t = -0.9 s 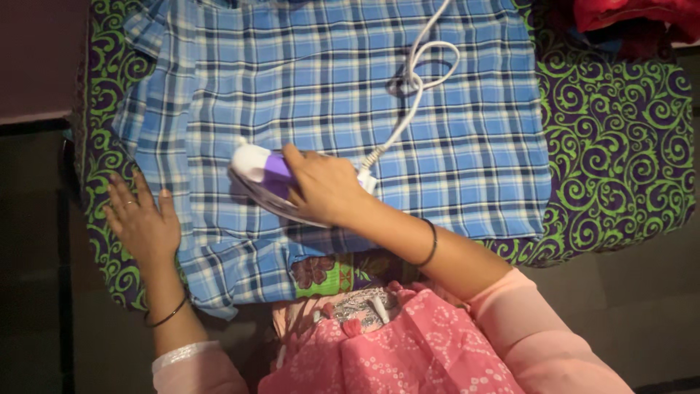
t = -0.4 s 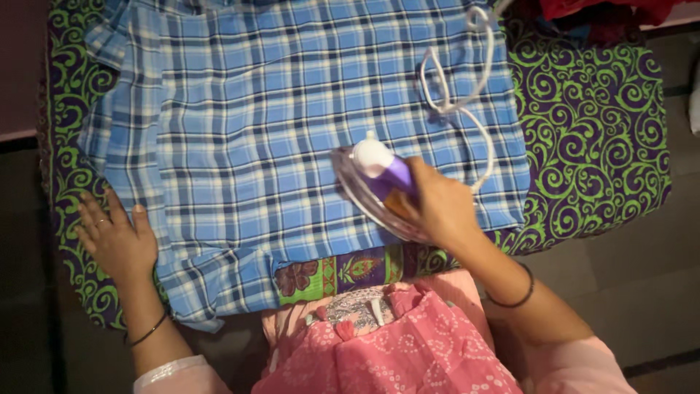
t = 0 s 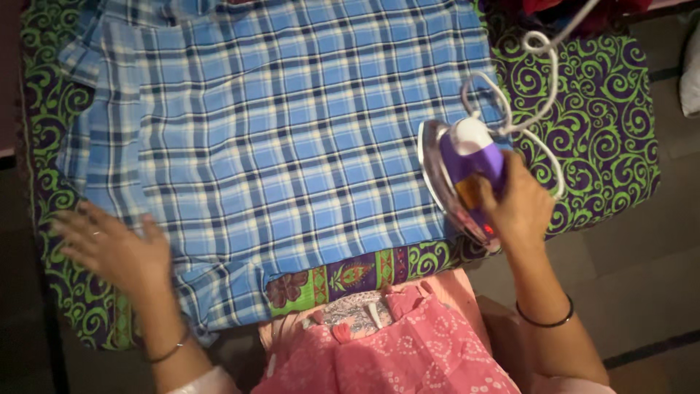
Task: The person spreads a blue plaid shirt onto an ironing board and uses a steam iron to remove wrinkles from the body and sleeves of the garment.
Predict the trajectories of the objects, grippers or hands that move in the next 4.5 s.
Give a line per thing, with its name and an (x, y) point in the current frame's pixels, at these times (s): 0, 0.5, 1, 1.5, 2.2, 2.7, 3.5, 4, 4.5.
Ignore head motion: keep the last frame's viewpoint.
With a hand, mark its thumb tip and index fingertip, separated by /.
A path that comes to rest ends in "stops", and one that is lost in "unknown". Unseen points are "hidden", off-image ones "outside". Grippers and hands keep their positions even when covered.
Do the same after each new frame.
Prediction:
purple and white steam iron: (468, 181) (528, 126) (513, 67) (529, 123) (606, 111) stops
blue plaid shirt: (287, 142) (287, 142) (287, 142) (287, 142) (287, 142) (287, 142) (296, 133) (289, 118) (294, 111)
left hand: (150, 213)/(84, 203) (325, 207)/(285, 177) (325, 204)/(286, 176) (317, 204)/(282, 174) (171, 310)/(150, 321) (174, 335)/(173, 328) (77, 283)/(98, 268) (130, 160)/(139, 156) (129, 312)/(126, 325)
right hand: (478, 179)/(500, 154) (535, 112)/(568, 99) (521, 54)/(549, 33) (540, 114)/(564, 89) (567, 125)/(599, 102) (433, 242)/(416, 218) (516, 172)/(513, 165) (479, 121)/(486, 111) (459, 117)/(468, 96)

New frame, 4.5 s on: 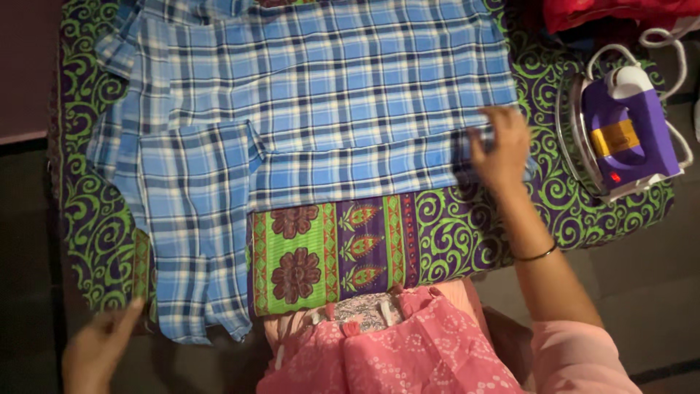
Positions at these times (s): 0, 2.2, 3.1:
left hand: (132, 302)/(127, 316) (160, 194)/(155, 192) (162, 202)/(149, 207)

